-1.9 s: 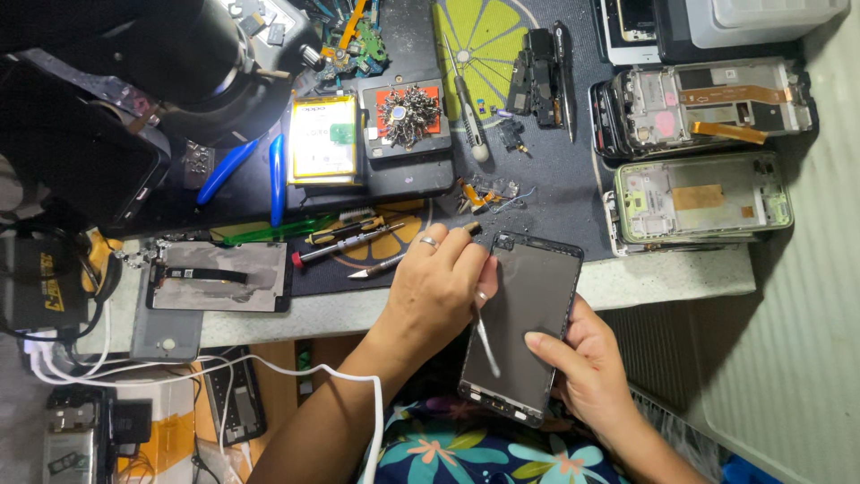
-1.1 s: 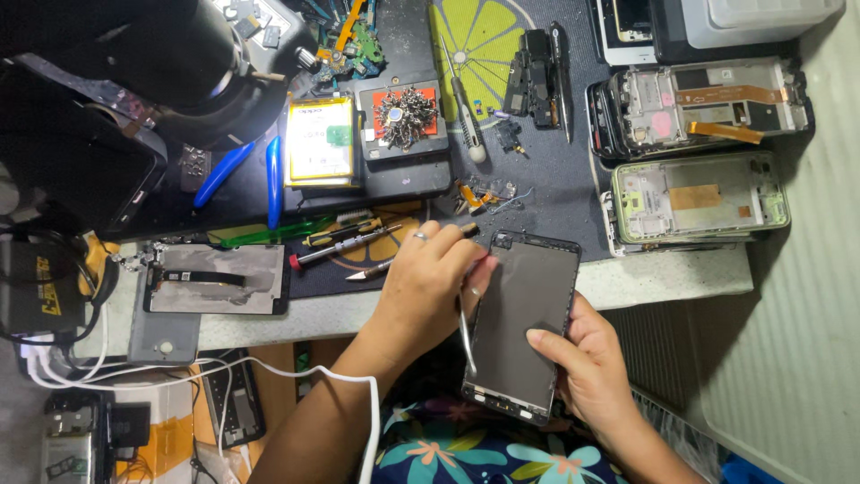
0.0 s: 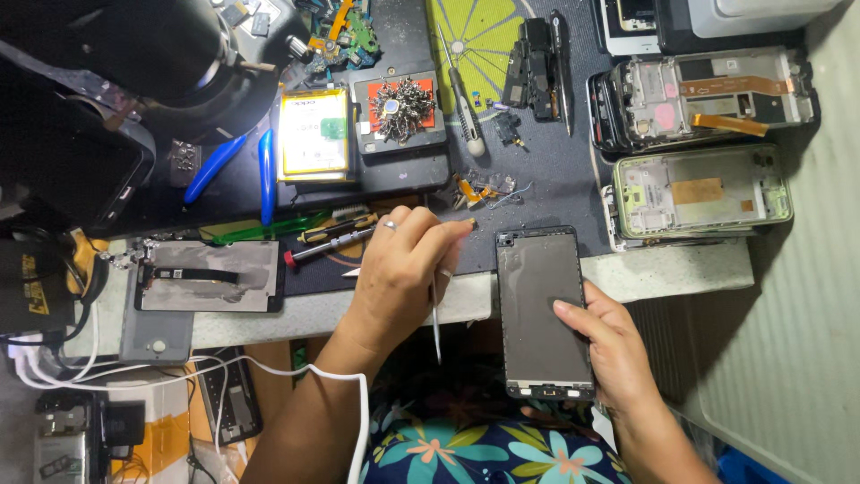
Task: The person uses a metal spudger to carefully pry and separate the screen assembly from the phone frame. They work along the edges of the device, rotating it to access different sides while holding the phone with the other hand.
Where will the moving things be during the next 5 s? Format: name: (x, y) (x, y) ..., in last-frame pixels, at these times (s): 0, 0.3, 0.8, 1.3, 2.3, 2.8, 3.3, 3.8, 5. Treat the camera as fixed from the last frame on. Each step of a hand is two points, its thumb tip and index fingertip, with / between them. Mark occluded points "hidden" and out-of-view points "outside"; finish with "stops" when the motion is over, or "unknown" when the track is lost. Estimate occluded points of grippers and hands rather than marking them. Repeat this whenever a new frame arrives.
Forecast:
thin metal spudger: (435, 312) (450, 320) (437, 313) (467, 343) (470, 350) (465, 343) (466, 335) (456, 335) (463, 336)
left hand: (453, 248)/(462, 226) (471, 278)/(480, 254) (474, 275)/(478, 263) (489, 295)/(481, 289) (491, 296)/(482, 292) (490, 292)/(479, 294) (485, 285)/(486, 273) (475, 293)/(481, 281) (482, 290)/(489, 276)
right hand: (562, 307)/(542, 286) (561, 306)/(545, 282) (554, 310)/(570, 254) (549, 315)/(573, 253) (546, 321)/(578, 258) (546, 315)/(579, 254) (548, 314)/(573, 254) stops

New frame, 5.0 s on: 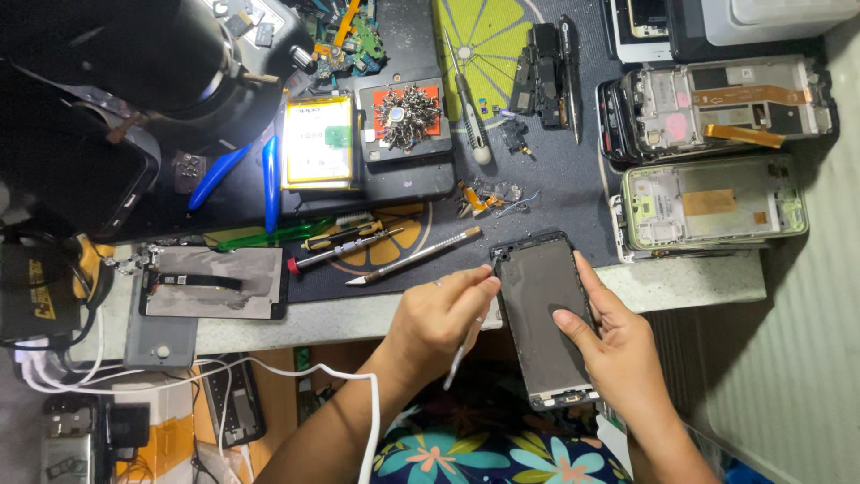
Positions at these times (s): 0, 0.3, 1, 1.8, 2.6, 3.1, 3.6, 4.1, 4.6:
thin metal spudger: (464, 342) (489, 344) (470, 347) (441, 330) (431, 347) (426, 345) (422, 344) (430, 341) (431, 340)
left hand: (483, 295)/(490, 281) (496, 291)/(492, 285) (487, 298)/(494, 283) (483, 284)/(473, 286) (453, 311)/(465, 292) (460, 297)/(457, 301) (465, 292)/(454, 299) (462, 297)/(451, 307) (467, 292)/(452, 305)
right hand: (554, 317)/(575, 258) (549, 321)/(575, 260) (554, 319)/(578, 258) (556, 311)/(569, 252) (558, 298)/(548, 242) stops

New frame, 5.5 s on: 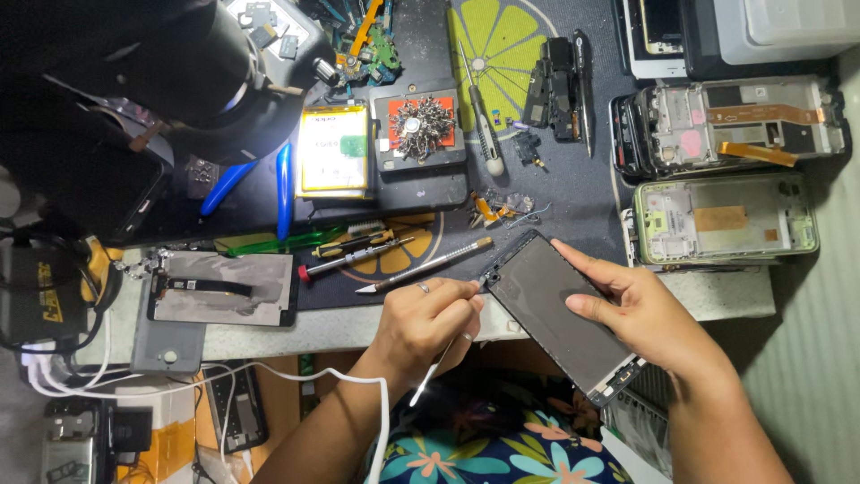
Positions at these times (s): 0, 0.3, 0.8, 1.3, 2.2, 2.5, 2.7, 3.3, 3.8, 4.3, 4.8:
thin metal spudger: (441, 356) (445, 347) (436, 347) (438, 339) (443, 342) (442, 335) (425, 332) (492, 329) (481, 307) (478, 324) (457, 323)
left hand: (475, 313)/(469, 312) (478, 299)/(462, 317) (474, 295)/(458, 314) (470, 290)/(459, 305) (481, 291)/(463, 310) (482, 288)/(467, 307) (476, 290)/(462, 291) (490, 278)/(487, 273) (493, 243)/(477, 245) (498, 273)/(485, 257) (495, 245)/(453, 251)

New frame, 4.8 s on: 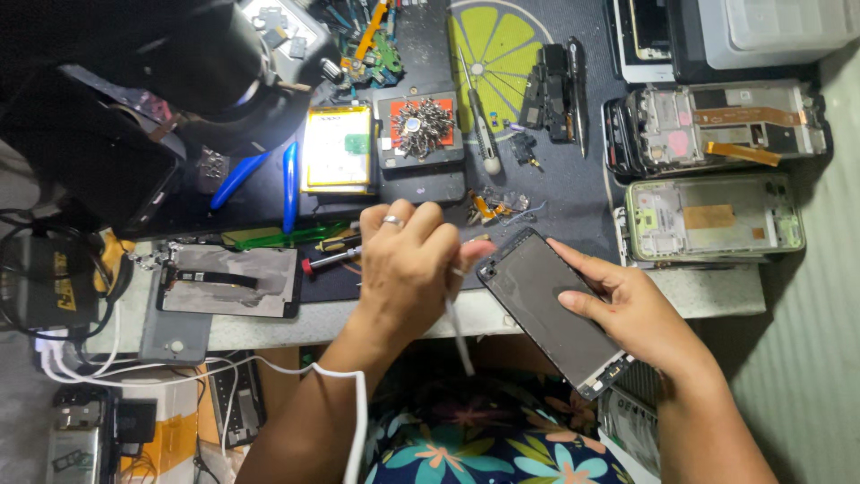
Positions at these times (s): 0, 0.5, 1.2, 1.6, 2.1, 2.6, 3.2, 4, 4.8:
black phone frame with gray panel: (556, 312) (556, 304) (559, 297) stops
thin metal spudger: (454, 323) (407, 362) (444, 343) (453, 364) (457, 359) (436, 344) (463, 364) (462, 353) (464, 365)
left hand: (491, 246)/(450, 252) (459, 287)/(442, 287) (474, 311)/(475, 302) (474, 332)/(477, 317) (480, 332)/(477, 324) (469, 301)/(460, 299) (488, 318)/(477, 318) (488, 318)/(483, 309) (480, 324)/(476, 320)
right hand: (560, 300)/(550, 249) (564, 295)/(562, 235) (539, 339)/(555, 246) (544, 336)/(554, 246) (551, 334)/(556, 243) (550, 335)/(555, 242) (545, 338)/(558, 247) stops

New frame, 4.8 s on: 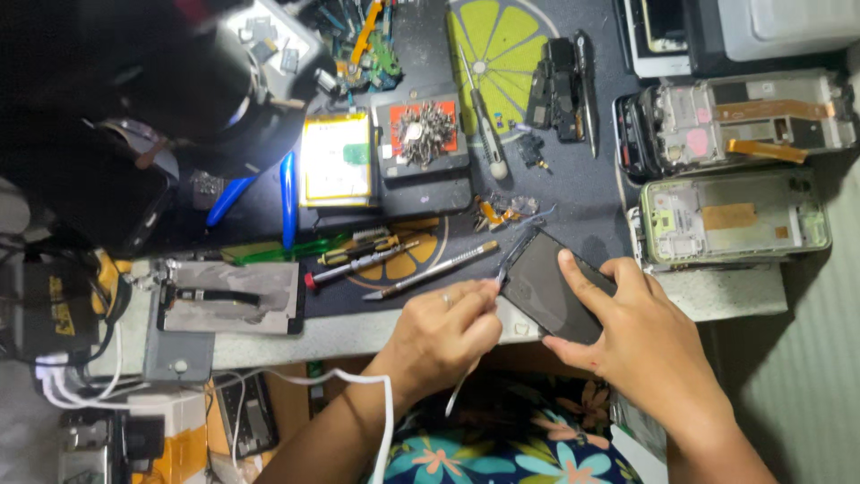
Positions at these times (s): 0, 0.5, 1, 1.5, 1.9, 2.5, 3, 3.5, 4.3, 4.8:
thin metal spudger: (468, 368) (468, 366) (465, 367) (463, 370) (447, 356) (443, 342) (457, 365) (456, 362) (462, 373) (462, 374)
left hand: (484, 327)/(479, 323) (486, 327)/(479, 325) (487, 324)/(479, 326) (485, 325)/(477, 327) (477, 320)/(470, 318) (481, 305)/(475, 302) (481, 329)/(479, 324) (484, 323)/(478, 323) (487, 331)/(480, 326) (491, 327)/(485, 320)

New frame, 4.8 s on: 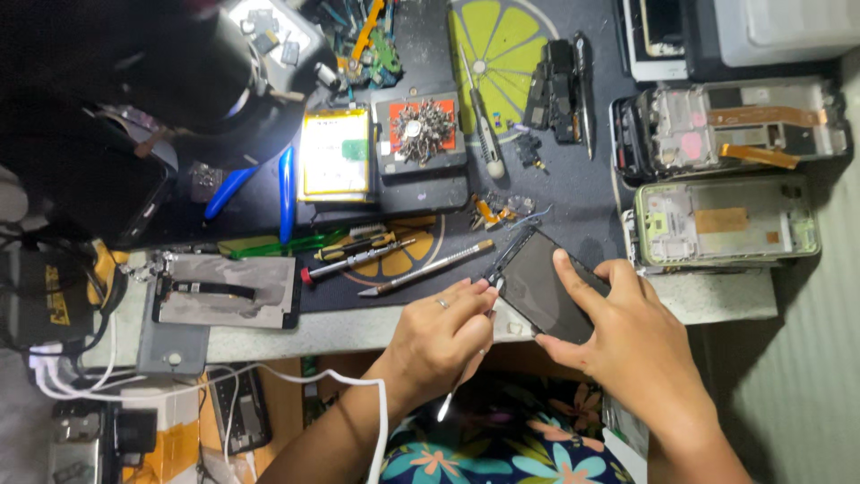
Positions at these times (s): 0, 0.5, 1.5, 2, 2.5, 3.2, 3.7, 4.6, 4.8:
thin metal spudger: (460, 374) (459, 376) (458, 370) (457, 370) (456, 377) (466, 355) (466, 365) (404, 324) (481, 295)
left hand: (487, 327)/(481, 320) (488, 332)/(480, 324) (481, 331)/(473, 324) (483, 332)/(473, 324) (483, 331)/(475, 326) (489, 316)/(481, 315) (497, 310)/(485, 314) (470, 294)/(454, 287) (495, 278)/(489, 269)

